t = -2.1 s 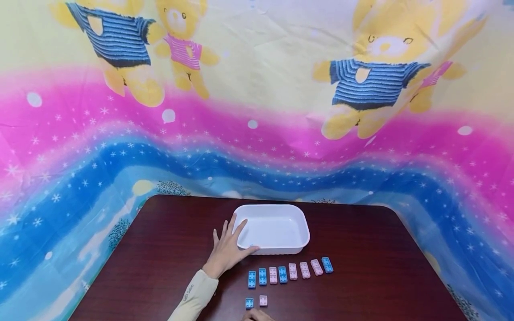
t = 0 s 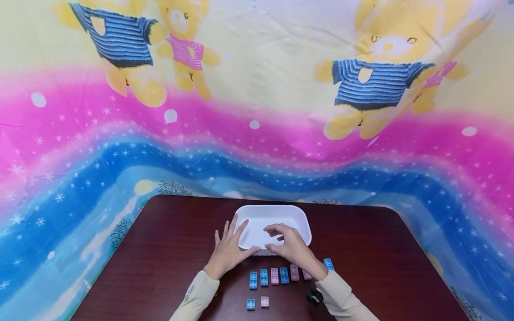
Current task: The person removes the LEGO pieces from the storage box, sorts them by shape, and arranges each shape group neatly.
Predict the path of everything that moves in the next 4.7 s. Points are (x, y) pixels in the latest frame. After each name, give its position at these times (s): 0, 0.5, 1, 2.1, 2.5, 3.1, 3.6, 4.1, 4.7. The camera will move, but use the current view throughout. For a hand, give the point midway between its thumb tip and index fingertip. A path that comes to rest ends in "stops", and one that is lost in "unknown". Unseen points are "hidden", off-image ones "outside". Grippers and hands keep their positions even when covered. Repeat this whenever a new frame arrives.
small blue square LEGO brick: hidden hidden hidden hidden hidden (255, 241) (262, 239) (268, 237) (274, 256)
right hand: (267, 239) (263, 237) (258, 242) (254, 248) (253, 248) (255, 245) (262, 242) (267, 241) (274, 258)

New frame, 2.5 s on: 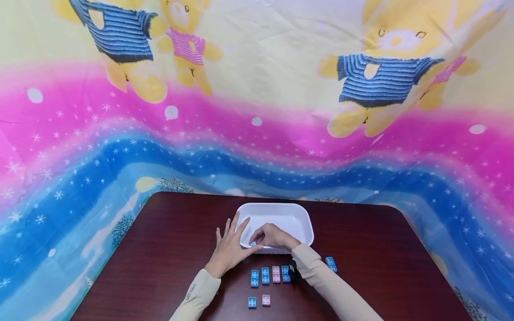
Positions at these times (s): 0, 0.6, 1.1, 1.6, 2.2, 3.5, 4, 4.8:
small blue square LEGO brick: hidden (257, 240) (264, 237) (270, 236) (276, 255) (280, 296) stops
right hand: (255, 247) (256, 244) (264, 240) (269, 240) (275, 258) (277, 300) stops

